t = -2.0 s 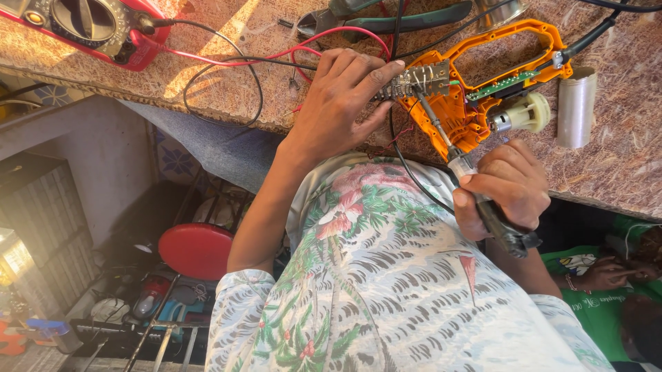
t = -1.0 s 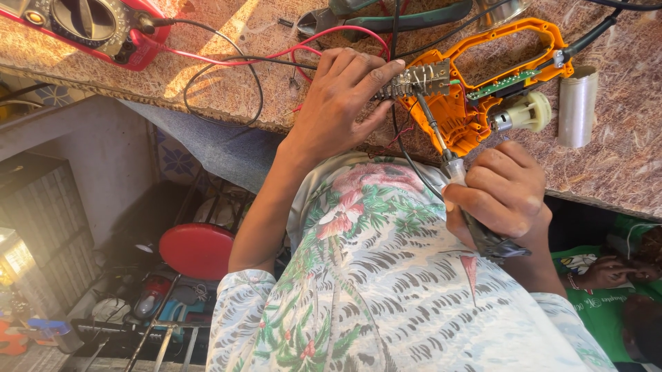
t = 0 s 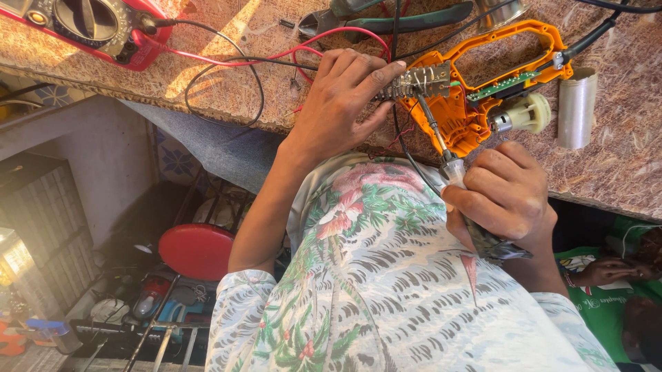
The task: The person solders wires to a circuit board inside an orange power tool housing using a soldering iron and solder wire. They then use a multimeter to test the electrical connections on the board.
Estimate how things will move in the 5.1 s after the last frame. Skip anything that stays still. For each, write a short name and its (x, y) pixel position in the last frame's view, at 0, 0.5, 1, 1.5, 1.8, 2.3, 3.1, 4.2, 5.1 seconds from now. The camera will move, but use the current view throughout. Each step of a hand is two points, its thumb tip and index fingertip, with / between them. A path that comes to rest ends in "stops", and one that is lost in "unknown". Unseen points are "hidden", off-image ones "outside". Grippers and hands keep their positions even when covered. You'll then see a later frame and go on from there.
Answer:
soldering iron: (456, 176) (457, 176) (459, 176) (460, 175) (460, 174) (461, 175) (462, 172) (467, 171) (519, 191)
left hand: (393, 100)/(402, 65) (393, 101)/(402, 65) (391, 102)/(402, 66) (390, 100)/(400, 66) (389, 101)/(400, 66) (389, 101)/(400, 65) (389, 100)/(400, 64) (390, 100)/(399, 60) (393, 127)/(387, 128)
right hand: (451, 198)/(453, 193) (455, 192)/(453, 194) (457, 189)/(453, 192) (457, 188)/(454, 193) (454, 188)/(454, 191) (456, 187)/(455, 192) (452, 185)/(455, 187) (458, 187)/(463, 178) (529, 217)/(521, 199)

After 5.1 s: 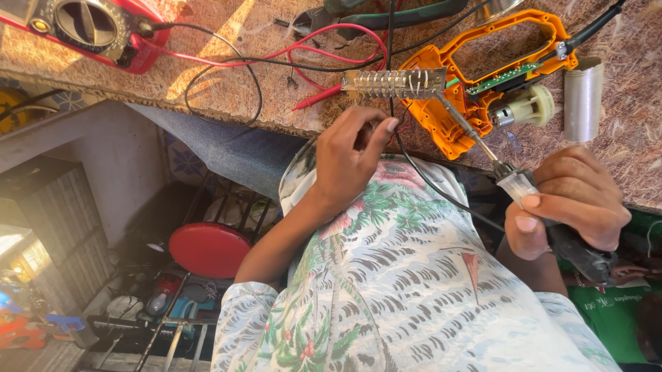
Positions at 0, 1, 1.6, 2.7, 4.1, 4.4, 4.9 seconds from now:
soldering iron: (519, 188) (517, 169) (444, 70) (452, 57) (475, 112) (476, 113) (469, 114)
orange tool housing with heating element: (473, 93) (473, 93) (470, 86) (470, 80) (465, 84) stops
left hand: (390, 125)/(386, 126) (401, 123)/(406, 122) (404, 116)/(408, 117) (402, 106)/(408, 110) (402, 98)/(412, 100) (399, 98)/(407, 103) (401, 104)/(413, 106)
right hand: (529, 215)/(522, 196) (522, 188)/(524, 177) (416, 98)/(435, 76) (419, 83)/(443, 54) (458, 125)/(473, 108) stops

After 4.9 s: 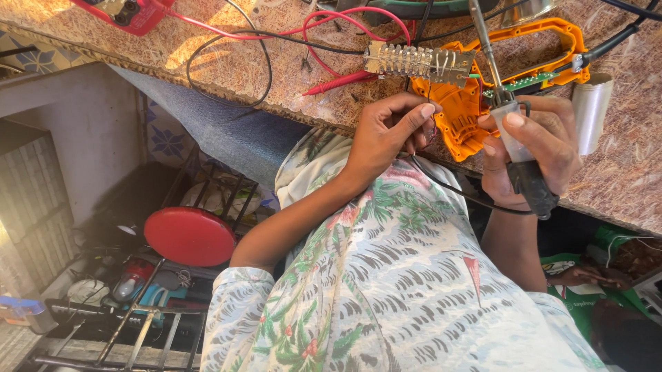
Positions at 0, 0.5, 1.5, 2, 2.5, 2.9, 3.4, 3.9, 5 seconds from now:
soldering iron: (511, 128) (511, 142) (517, 147) (515, 174) (516, 186) (506, 187) (493, 184) (494, 182) (506, 182)
left hand: (429, 109)/(439, 113) (424, 107)/(435, 110) (429, 111)/(435, 121) (430, 109)/(434, 122) (433, 111)/(425, 136) (429, 108)/(424, 133) (428, 109)/(431, 130) (440, 106)/(444, 124) (437, 106)/(436, 123)
right hand: (493, 141)/(513, 126) (494, 155)/(516, 141) (500, 159)/(519, 145) (500, 183)/(519, 169) (510, 194)/(526, 179) (501, 196)/(516, 184) (485, 194)/(498, 179) (478, 190)/(488, 176) (498, 194)/(509, 179)

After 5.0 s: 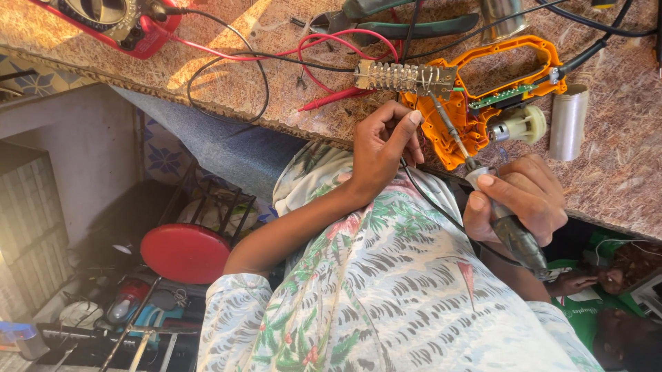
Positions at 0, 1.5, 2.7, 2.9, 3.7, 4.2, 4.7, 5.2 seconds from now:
soldering iron: (484, 184) (454, 173) stops
right hand: (477, 196)/(488, 181) (442, 183)/(448, 166) (446, 177)/(451, 161) (445, 178)/(454, 161) (446, 177)/(452, 163) (442, 180)/(446, 164) (438, 183)/(435, 173) (439, 183)/(434, 173)

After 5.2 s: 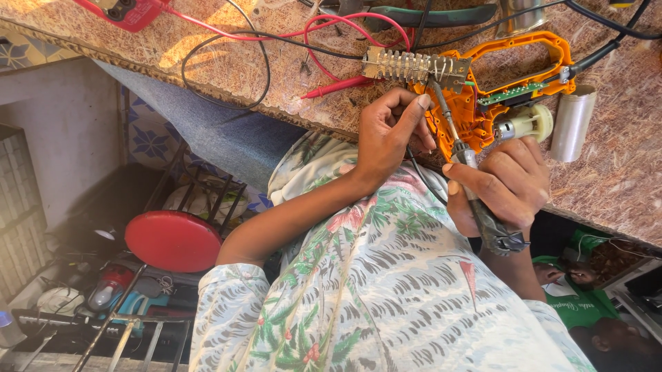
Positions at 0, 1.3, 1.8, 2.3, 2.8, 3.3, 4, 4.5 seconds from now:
soldering iron: (468, 165) (490, 185) (476, 174) (465, 168) (468, 165) stops
right hand: (455, 178)/(448, 167) (483, 197)/(492, 184) (473, 185)/(488, 177) (459, 176)/(471, 167) (463, 175)/(475, 164) (458, 173)/(469, 161) stops

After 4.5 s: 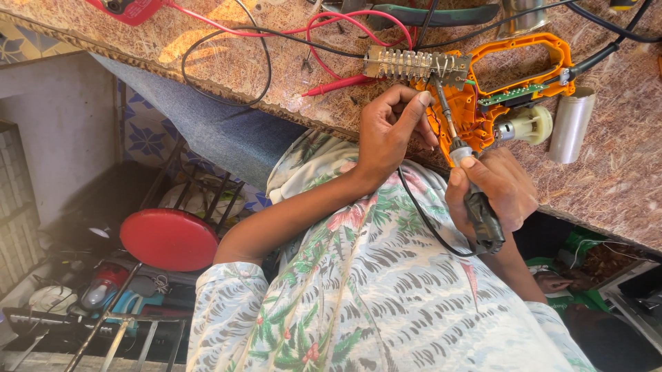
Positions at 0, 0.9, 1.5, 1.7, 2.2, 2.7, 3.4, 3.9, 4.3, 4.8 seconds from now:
soldering iron: (464, 161) (466, 160) (469, 159) (468, 159) (466, 159) (475, 171) (505, 187) (502, 182) (507, 175) (526, 176)
left hand: (423, 94)/(432, 103) (423, 96)/(432, 102) (425, 96)/(428, 110) (425, 96)/(429, 109) (425, 94)/(429, 108) (424, 95)/(427, 108) (423, 95)/(425, 110) (422, 98)/(423, 112) (420, 113)/(422, 123) (358, 104)/(365, 103)
right hand: (455, 171)/(464, 160) (455, 170)/(462, 158) (459, 170)/(453, 164) (458, 168)/(449, 170) (464, 166)/(452, 179) (469, 173)/(455, 183) (495, 199)/(496, 189) (495, 195)/(495, 184) (499, 190)/(504, 182) (545, 197)/(537, 186)

